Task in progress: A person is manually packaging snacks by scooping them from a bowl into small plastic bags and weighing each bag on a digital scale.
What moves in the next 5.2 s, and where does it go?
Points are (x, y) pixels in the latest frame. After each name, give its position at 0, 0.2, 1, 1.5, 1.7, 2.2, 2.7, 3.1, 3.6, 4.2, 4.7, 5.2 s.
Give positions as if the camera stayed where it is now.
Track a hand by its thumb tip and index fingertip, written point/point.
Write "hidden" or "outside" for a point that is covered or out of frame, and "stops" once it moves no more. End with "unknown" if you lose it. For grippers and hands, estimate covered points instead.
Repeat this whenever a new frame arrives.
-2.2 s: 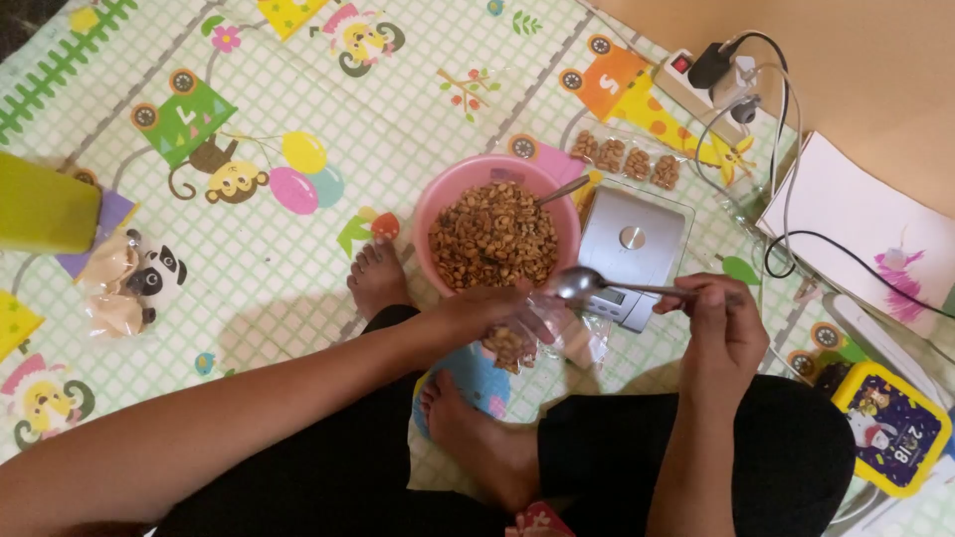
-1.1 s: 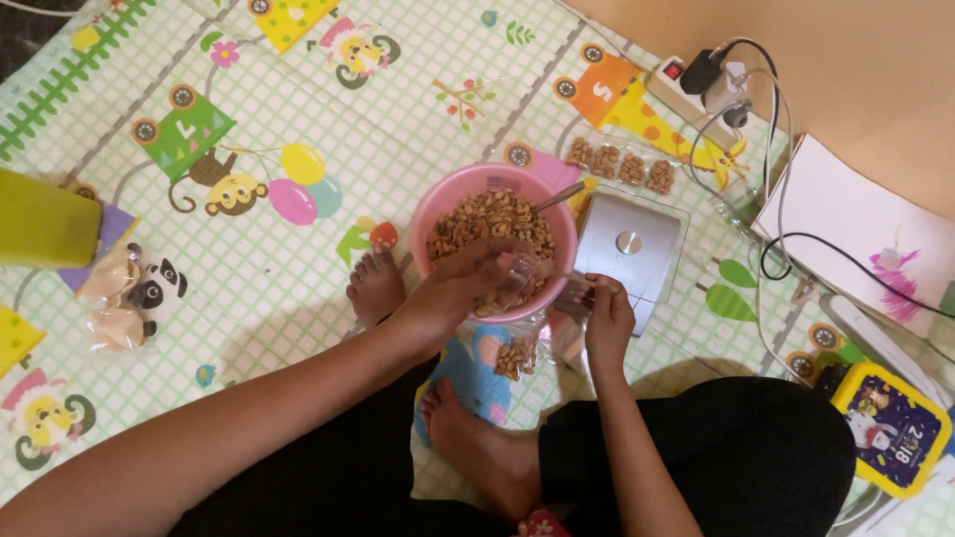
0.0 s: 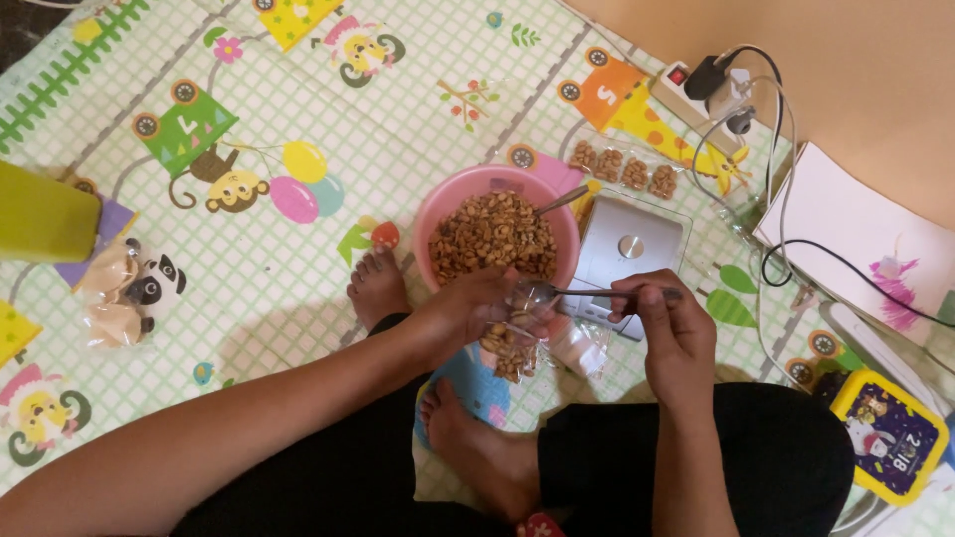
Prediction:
metal spoon: (591, 294) (588, 302) (556, 276) (573, 282) (588, 283) (589, 302) (590, 298) (587, 302) (584, 303) (620, 308) (623, 317) (604, 324)
small clear plastic bag: (513, 319) (510, 326) (509, 359) (503, 345) (499, 327) (502, 333) (504, 331) (507, 336) (513, 331) (523, 337) (532, 336) (532, 336)
left hand: (519, 278)/(533, 276) (510, 275)/(537, 286) (530, 349)/(530, 348) (522, 317)/(528, 319) (504, 291)/(514, 295) (514, 298)/(519, 303) (505, 289)/(519, 304) (505, 289)/(528, 310) (524, 354)/(547, 328) (531, 343)/(541, 325) (529, 336)/(543, 333) (532, 349)/(547, 338)
right hand: (648, 285)/(617, 288) (634, 295)/(605, 295) (569, 282)/(565, 276) (612, 285)/(592, 282) (642, 282)/(618, 284) (649, 288)/(619, 297) (657, 283)/(625, 293) (651, 282)/(620, 292) (641, 287)/(608, 296) (698, 291)/(654, 297) (691, 299)/(652, 310) (661, 314)/(623, 319)

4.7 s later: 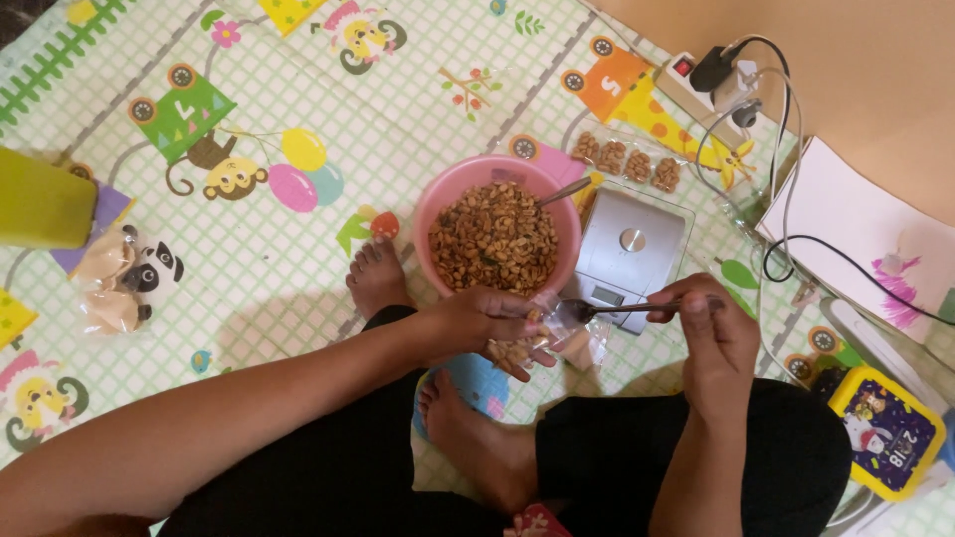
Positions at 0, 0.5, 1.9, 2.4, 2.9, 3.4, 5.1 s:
metal spoon: (630, 309) (610, 316) (605, 321) (604, 343) (613, 352) (613, 360) (620, 343)
small clear plastic bag: (536, 328) (536, 328) (540, 317) (536, 323) (546, 334) (557, 328) hidden
left hand: (533, 327)/(547, 325) (536, 341)/(551, 330) (531, 305)/(543, 305) (546, 326)/(548, 320) (547, 341)/(555, 331) (550, 331)/(556, 326) unknown
right hand: (699, 292)/(659, 303) (669, 307)/(629, 311) (575, 322)/(577, 312) (547, 331)/(553, 327) (563, 342)/(566, 343) (581, 344)/(581, 338) (568, 326)/(576, 300)

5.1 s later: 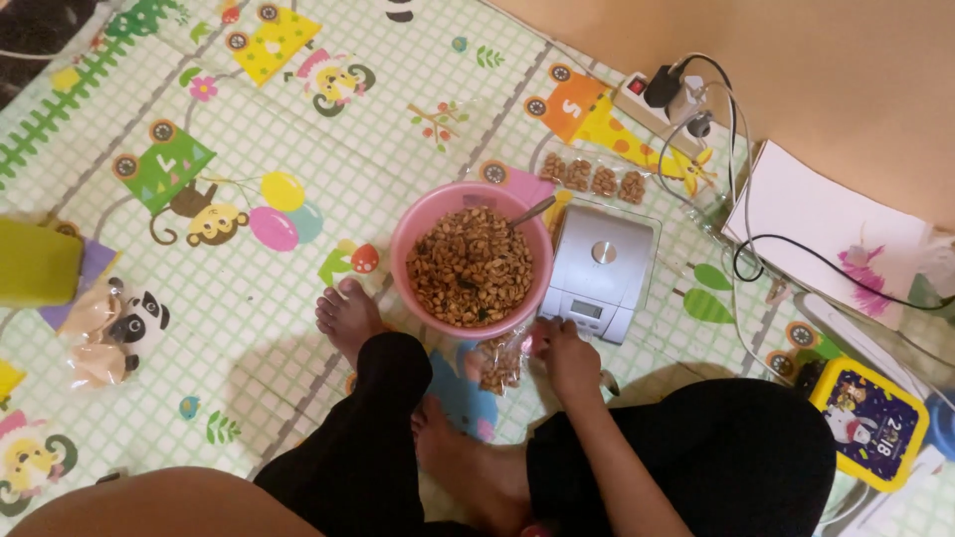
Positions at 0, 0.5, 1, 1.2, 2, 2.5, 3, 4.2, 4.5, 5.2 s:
metal spoon: (594, 367) (603, 368) (617, 378) (620, 373) (606, 372) hidden hidden (660, 406) (619, 407) (540, 301)
small clear plastic bag: hidden (535, 343) (547, 363) (541, 370) (556, 357) (564, 358) (554, 366) (580, 372) (579, 379) (479, 293)
right hand: (543, 355)/(548, 329) (555, 343)/(553, 345) (570, 350)/(562, 334) (564, 362)/(556, 349) (554, 366)/(556, 349) (564, 375)/(555, 359) (573, 394)/(559, 371) (620, 381)/(608, 380) (577, 385)/(570, 363) (562, 298)/(549, 302)

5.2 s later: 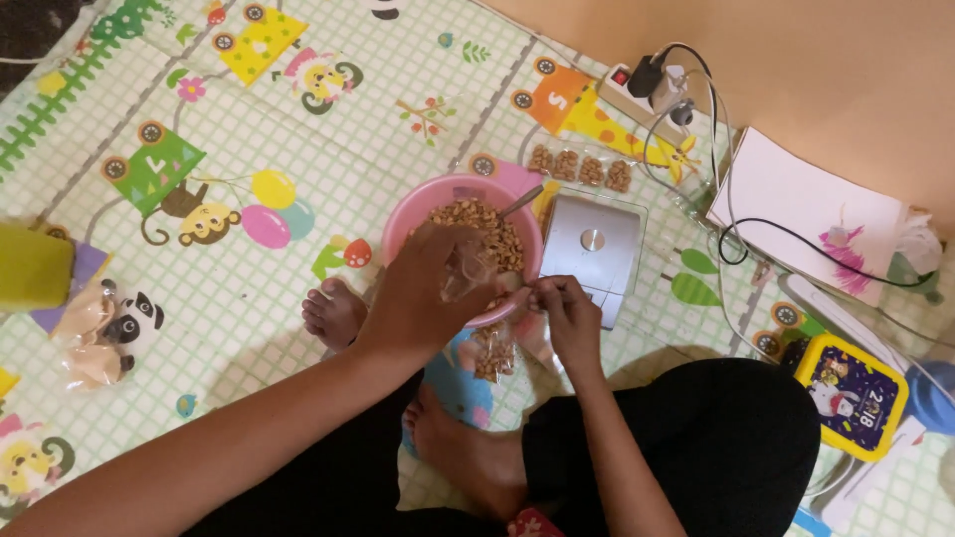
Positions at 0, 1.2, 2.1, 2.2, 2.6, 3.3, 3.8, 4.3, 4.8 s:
metal spoon: (528, 286) (526, 295) (540, 307) (565, 292) (521, 296) (558, 281) (536, 305) (521, 282) (531, 285)
small clear plastic bag: (467, 273) (470, 279) (488, 301) (479, 294) (475, 284) (472, 285) (474, 294) (471, 275) (472, 279)
left hand: (495, 291)/(478, 241) (485, 284)/(476, 258) (492, 313)/(491, 252) (490, 308)/(484, 250) (489, 300)/(477, 252) stops
right hand: (550, 282)/(537, 287) (542, 293)/(541, 284) (553, 304)/(556, 292) (586, 291)/(590, 278) (529, 288)/(530, 282) (588, 278)/(585, 270) (560, 300)/(557, 295) (532, 281)/(533, 274) (555, 280)/(547, 275)

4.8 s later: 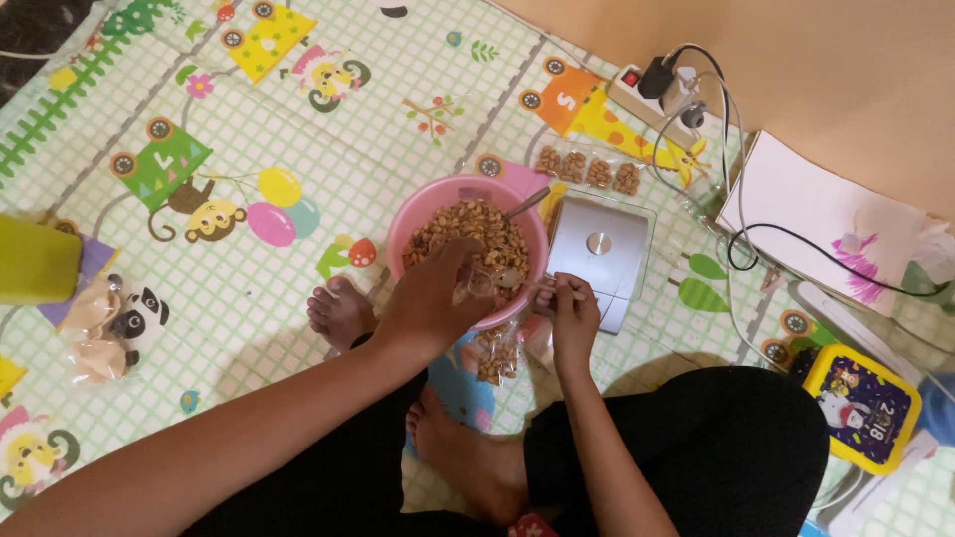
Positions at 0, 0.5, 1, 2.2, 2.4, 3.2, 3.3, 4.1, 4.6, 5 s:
metal spoon: (540, 286) (572, 290) (568, 276) (582, 280) (583, 295) (603, 301) (570, 319) (564, 356) (567, 354) (581, 354)
small clear plastic bag: (477, 282) (480, 284) (478, 285) (479, 281) (487, 280) (491, 277) (493, 275) (517, 300) (524, 309) (524, 315)
left hand: (490, 298)/(479, 249) (495, 304)/(482, 253) (492, 299)/(480, 246) (497, 302)/(481, 247) (505, 310)/(482, 264) (516, 292)/(497, 243) (517, 291)/(497, 244) (526, 306)/(522, 270) (515, 295)/(526, 297) (525, 311)/(528, 298)
right hand: (564, 282)/(556, 276) (606, 282)/(604, 268) (593, 273)/(588, 264) (615, 276)/(622, 258) (619, 288)/(627, 268) (620, 291)/(596, 274) (586, 295)/(560, 280) (521, 346)/(532, 337) (533, 339)/(542, 328) (547, 325)/(551, 322)

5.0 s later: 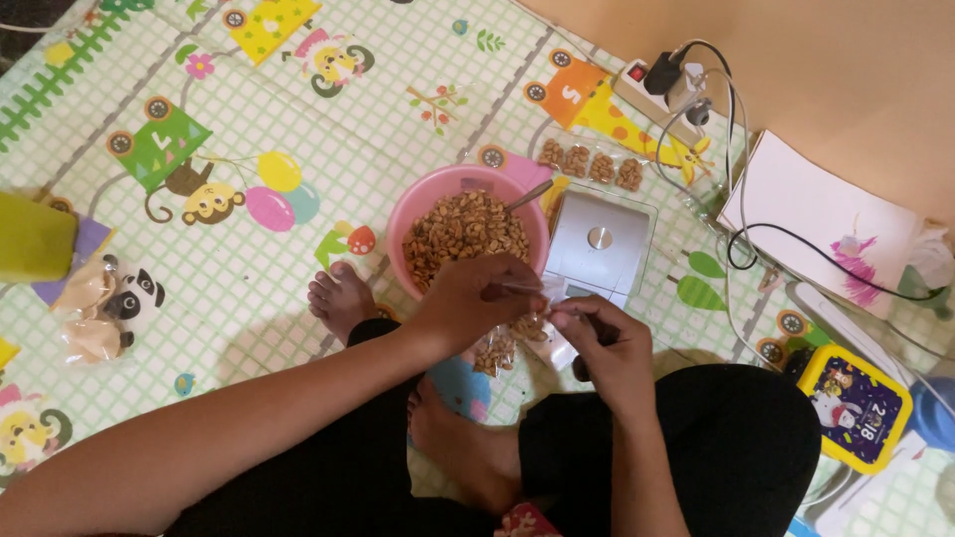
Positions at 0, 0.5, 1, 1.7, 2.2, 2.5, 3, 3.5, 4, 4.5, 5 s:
metal spoon: (588, 346) (570, 401) (578, 385) hidden hidden hidden (583, 347) (587, 349) (578, 349) (545, 333) (538, 339)
small clear plastic bag: (533, 306) (516, 305) (501, 292) (496, 291) (504, 288) (509, 283) (525, 297) (536, 309) (543, 300) (491, 282) (483, 287)
left hand: (535, 301)/(538, 288) (524, 299)/(531, 284) (507, 284)/(512, 266) (503, 284)/(507, 254) (512, 291)/(518, 265) (521, 296)/(516, 256) (526, 297)/(520, 284) (531, 314)/(531, 293) (522, 298)/(524, 286) (475, 286)/(477, 267) (467, 291)/(475, 273)
right hand: (555, 317)/(560, 314) (527, 396)/(530, 394) (530, 395)/(531, 385) (519, 368)/(530, 358) (535, 275)/(531, 264) (543, 269)/(535, 276) (548, 313)/(549, 308) (558, 316)/(559, 310) (544, 317)/(564, 304) (512, 296)/(520, 299) (501, 298)/(508, 299)

